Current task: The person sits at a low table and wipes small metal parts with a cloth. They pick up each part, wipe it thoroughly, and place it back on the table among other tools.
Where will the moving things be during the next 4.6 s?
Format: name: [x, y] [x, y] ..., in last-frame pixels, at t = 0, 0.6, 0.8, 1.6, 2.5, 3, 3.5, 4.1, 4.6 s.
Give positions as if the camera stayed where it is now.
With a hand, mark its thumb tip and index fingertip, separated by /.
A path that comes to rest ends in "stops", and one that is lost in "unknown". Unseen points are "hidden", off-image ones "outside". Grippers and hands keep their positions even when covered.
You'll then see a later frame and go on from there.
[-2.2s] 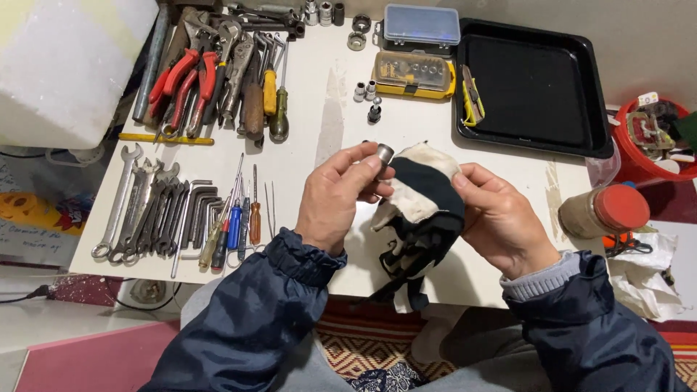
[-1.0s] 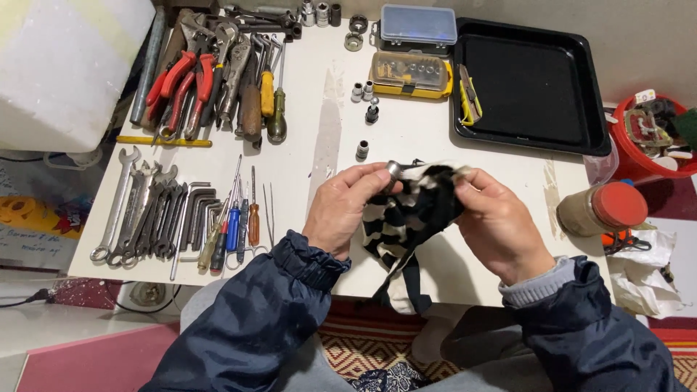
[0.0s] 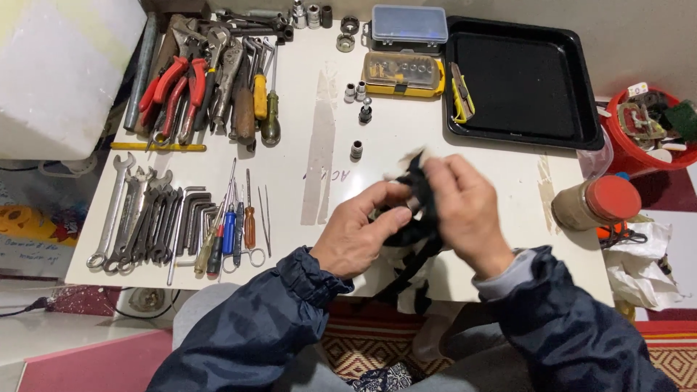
black and white cloth: [418, 229] [410, 232] [416, 232] [416, 248] [408, 240] [416, 233] [407, 246] [402, 251] [411, 243]
left hand: [413, 209]/[417, 190] [391, 188]/[396, 195] [403, 199]/[400, 187] [405, 198]/[402, 193] [397, 190]/[399, 200] [403, 199]/[400, 200] [398, 202]/[405, 206] [399, 203]/[404, 211] [404, 217]/[414, 214]
right hand: [431, 163]/[428, 179] [412, 191]/[409, 186] [422, 180]/[415, 188] [421, 196]/[419, 200] [412, 199]/[400, 186] [430, 176]/[431, 165] [415, 190]/[409, 204] [408, 202]/[406, 206] [432, 178]/[432, 213]

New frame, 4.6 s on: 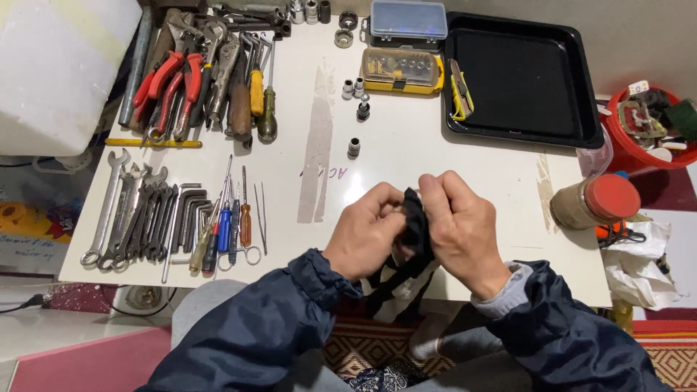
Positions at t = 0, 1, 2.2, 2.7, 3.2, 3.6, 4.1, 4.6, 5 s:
small metal socket: hidden [406, 210] [405, 190] [408, 196] [399, 187] [387, 189] hidden hidden hidden
black and white cloth: [408, 242] [413, 242] [415, 233] [417, 234] [411, 238] [407, 236] [406, 240] [405, 245] [407, 257]
left hand: [402, 216]/[412, 212] [404, 199]/[405, 214] [388, 188]/[400, 189] [403, 198]/[408, 202] [397, 192]/[396, 173] [394, 196]/[391, 175] [397, 202]/[396, 199] [405, 201]/[400, 199] [410, 201]/[408, 208]
right hand: [430, 176]/[430, 212] [449, 171]/[446, 172] [444, 158]/[433, 180] [438, 174]/[437, 166] [429, 181]/[434, 171] [423, 189]/[423, 177] [416, 201]/[423, 177] [417, 199]/[412, 190] [417, 205]/[414, 199]

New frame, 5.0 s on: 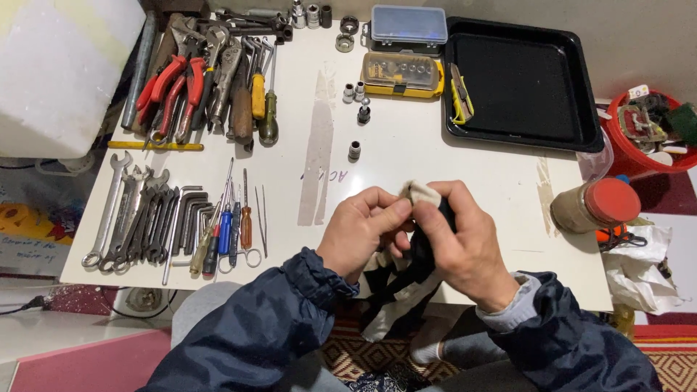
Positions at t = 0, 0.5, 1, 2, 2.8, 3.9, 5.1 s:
small metal socket: hidden hidden hidden [406, 199] [407, 216] [387, 202] [402, 218]
black and white cloth: [407, 259] [413, 262] [410, 256] [419, 236] [417, 250] [420, 243] [421, 253]
left hand: [410, 204]/[408, 210] [415, 210]/[412, 205] [413, 207]/[409, 205] [394, 199]/[394, 191] [398, 201]/[402, 217] [381, 183]/[391, 179] [397, 198]/[416, 215]
right hand: [416, 208]/[414, 202] [420, 187]/[414, 206] [426, 189]/[421, 210] [452, 173]/[433, 176] [421, 211]/[415, 201] [437, 180]/[435, 168] [431, 204]/[422, 207]

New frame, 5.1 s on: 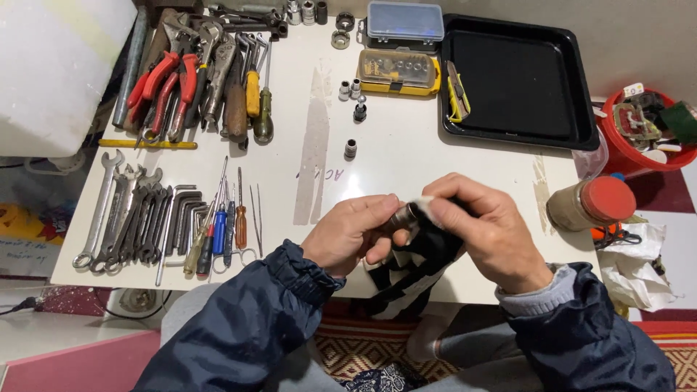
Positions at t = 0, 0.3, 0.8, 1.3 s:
small metal socket: [400, 218] [400, 215] [401, 234] [397, 213]
left hand: [395, 197]/[414, 215] [396, 193]/[414, 209] [402, 201]/[408, 229] [393, 189]/[403, 211]
right hand: [429, 204]/[420, 206] [437, 192]/[433, 177] [424, 228]/[412, 217] [426, 205]/[417, 190]

